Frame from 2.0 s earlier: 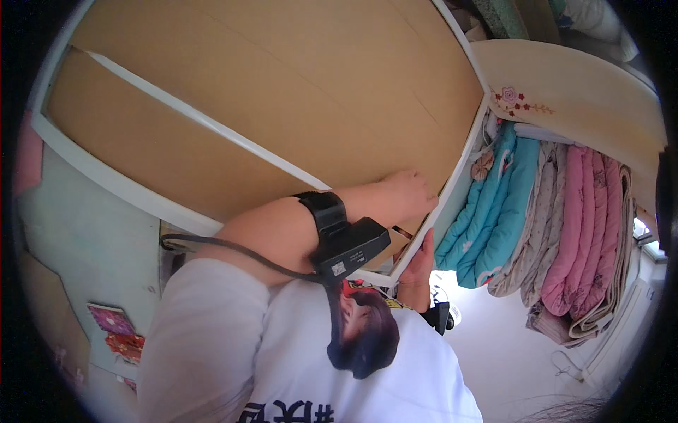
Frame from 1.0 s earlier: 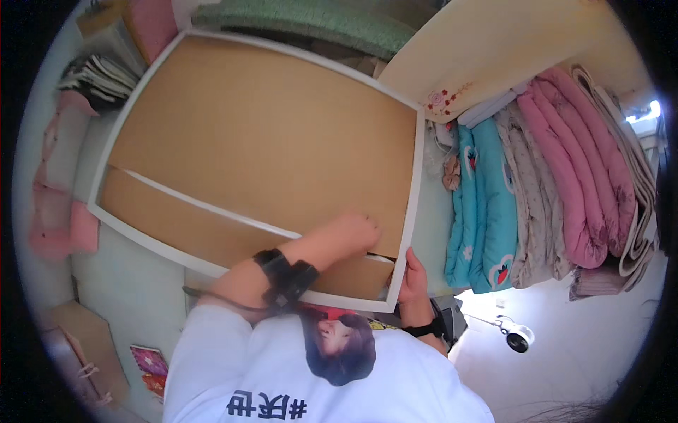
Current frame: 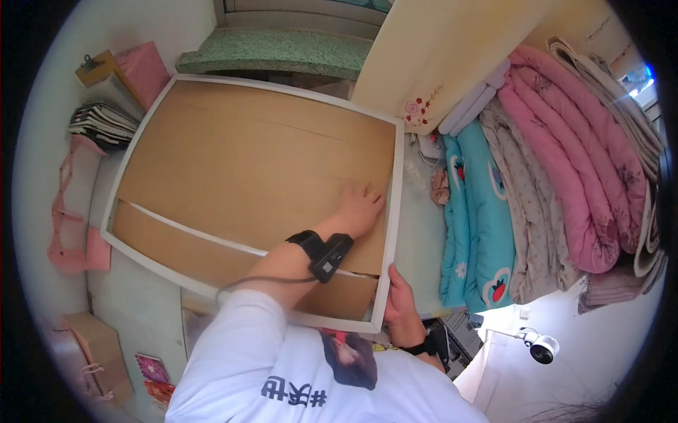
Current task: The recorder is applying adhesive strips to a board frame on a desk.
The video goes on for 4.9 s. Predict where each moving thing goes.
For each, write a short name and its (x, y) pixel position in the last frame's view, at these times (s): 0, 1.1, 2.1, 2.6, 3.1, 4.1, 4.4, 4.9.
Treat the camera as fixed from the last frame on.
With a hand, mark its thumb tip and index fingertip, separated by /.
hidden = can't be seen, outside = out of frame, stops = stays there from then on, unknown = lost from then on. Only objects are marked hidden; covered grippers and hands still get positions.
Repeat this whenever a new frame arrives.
white-framed brown board with strips: (263, 190) (247, 194) (226, 202) (224, 202) (226, 202) (222, 206) (221, 212) (223, 215)
left hand: (371, 210)/(383, 194) (134, 205)/(130, 203) (127, 209)/(128, 200) (117, 214)/(122, 219) (117, 220)/(124, 220) (115, 244)/(126, 240) (116, 250)/(128, 251) (115, 258)/(129, 257)
right hand: (392, 260)/(373, 259) (414, 258)/(403, 251) (420, 253)/(404, 249) (426, 254)/(408, 249) (426, 253)/(412, 247) (439, 252)/(424, 251) stops

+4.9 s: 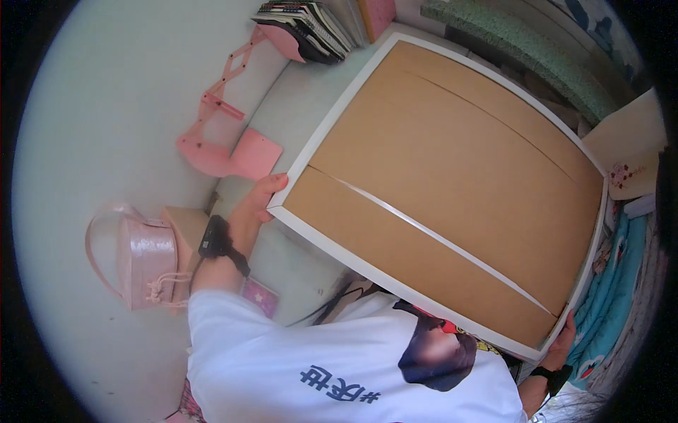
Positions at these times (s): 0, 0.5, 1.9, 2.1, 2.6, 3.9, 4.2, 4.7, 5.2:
white-framed brown board with strips: (445, 188) (449, 186) (468, 194) (482, 205) (484, 202) (470, 213) (473, 228) (482, 253) (469, 256)
left hand: (285, 177)/(301, 180) (304, 191)/(302, 172) (273, 194)/(275, 181) (286, 184)/(285, 174) (291, 185)/(291, 168) (282, 208)/(277, 177) (283, 221)/(281, 192) (274, 220)/(268, 193) (286, 269)/(266, 227)
right hand: (571, 309)/(559, 302) (569, 313)/(561, 305) (539, 327)/(540, 324) (537, 335)/(542, 327) (538, 334)/(543, 325) (531, 332)/(550, 321) (519, 361)/(525, 351) (517, 377)/(536, 362) (519, 369)/(523, 363)

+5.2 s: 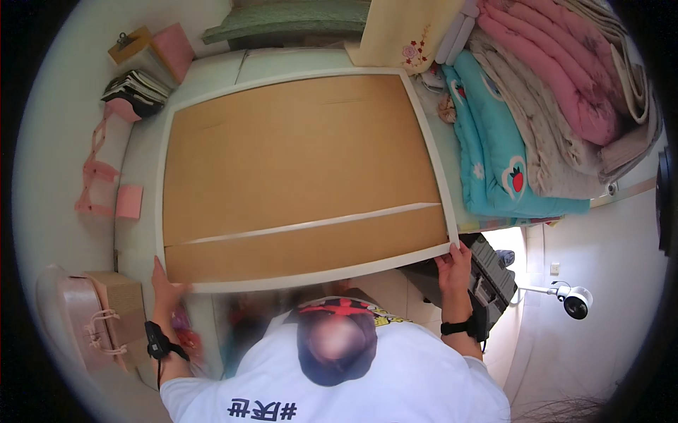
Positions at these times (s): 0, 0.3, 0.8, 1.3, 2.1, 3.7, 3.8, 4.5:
white-framed brown board with strips: (299, 178) (300, 179) (302, 184) (303, 190) (309, 199) outside outside (302, 62)
left hand: (186, 285)/(156, 256) (215, 308)/(189, 264) (236, 285)/(238, 265) (227, 285)/(230, 271) (170, 287)/(171, 276) outside outside (99, 43)/(80, 55)
right hand: (453, 245)/(455, 240) (458, 245)/(455, 241) (456, 251)/(441, 247) (440, 242)/(427, 234) (485, 238)/(475, 203) outside outside (525, 86)/(520, 82)

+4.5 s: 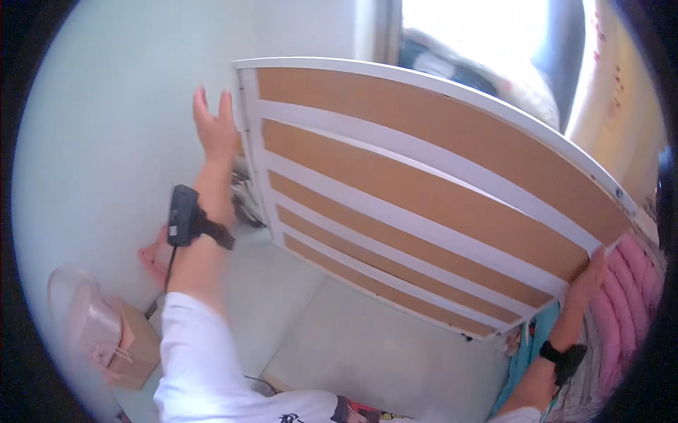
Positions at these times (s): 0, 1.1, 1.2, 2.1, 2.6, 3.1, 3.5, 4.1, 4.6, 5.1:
white-framed brown board with strips: (413, 201) (376, 246) (385, 262) (361, 301) (359, 309) (368, 298) (370, 296) (338, 290) (333, 291) (327, 292)
left hand: (229, 91)/(202, 86) (238, 171)/(230, 186) (257, 183)/(246, 192) (239, 234)/(243, 248) (239, 270)/(234, 262) (238, 313)/(222, 296) (246, 298)/(226, 274) (251, 298)/(228, 276) (253, 299)/(230, 276) (254, 246)/(243, 231)
right hand: (598, 251)/(594, 246) (602, 288)/(590, 278) (583, 291)/(572, 284) (526, 244)/(519, 251) (520, 244)/(526, 238) (512, 249)/(518, 245) (451, 233)/(457, 221) (396, 222)/(406, 220) (384, 214)/(400, 219) (379, 217)/(391, 212)

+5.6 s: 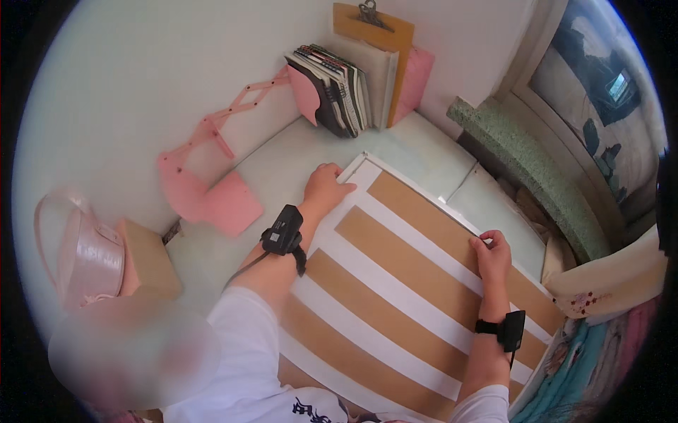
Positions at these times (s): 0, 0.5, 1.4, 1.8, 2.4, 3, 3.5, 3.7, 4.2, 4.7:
white-framed brown board with strips: (397, 291) (383, 296) (412, 318) (418, 334) (448, 348) (467, 353) (461, 348) stops
left hand: (352, 188)/(339, 177) (323, 197)/(330, 186) (273, 248)/(277, 234) (272, 232)/(274, 210) (531, 309)/(540, 301) (558, 299)/(551, 289) (550, 299)/(543, 289) (545, 300)/(539, 290) stops
right hand: (476, 241)/(483, 240) (475, 240)/(486, 240) (459, 236)/(467, 236) (512, 286)/(520, 278) (519, 365)/(528, 358) (519, 366)/(530, 357) (535, 341)/(538, 337) (531, 346)/(533, 341) (526, 348)/(532, 335) (527, 349)/(531, 337)

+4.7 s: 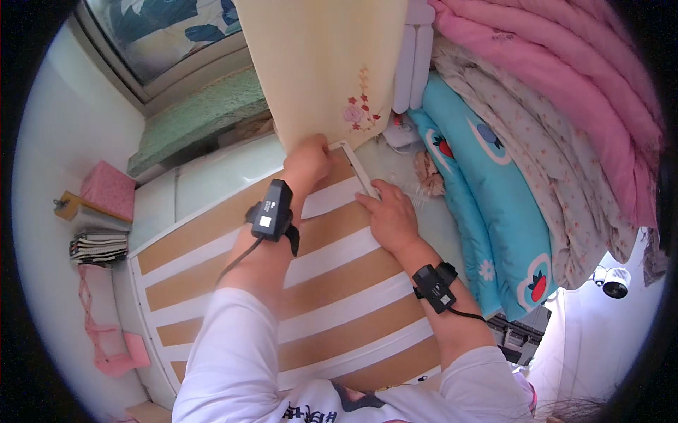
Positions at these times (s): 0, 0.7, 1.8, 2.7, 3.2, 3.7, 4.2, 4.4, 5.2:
white-framed brown board with strips: (295, 280) (294, 280) (289, 285) (291, 281) (287, 282) (287, 282) (278, 289) (273, 290) (260, 303)
left hand: (332, 158)/(321, 154) (333, 162)/(323, 157) (331, 178)/(328, 158) (334, 182)/(325, 167) (340, 187)/(338, 167) (353, 208)/(347, 165) (326, 202)/(339, 178) (295, 212)/(301, 199) (234, 248)/(229, 239)
right hand: (375, 208)/(361, 196) (372, 208)/(361, 197) (372, 208)/(363, 198) (372, 208)/(363, 197) (379, 209)/(364, 196) (383, 202)/(374, 185) (364, 194)/(364, 191) (363, 191)/(361, 189) (321, 213)/(315, 210)

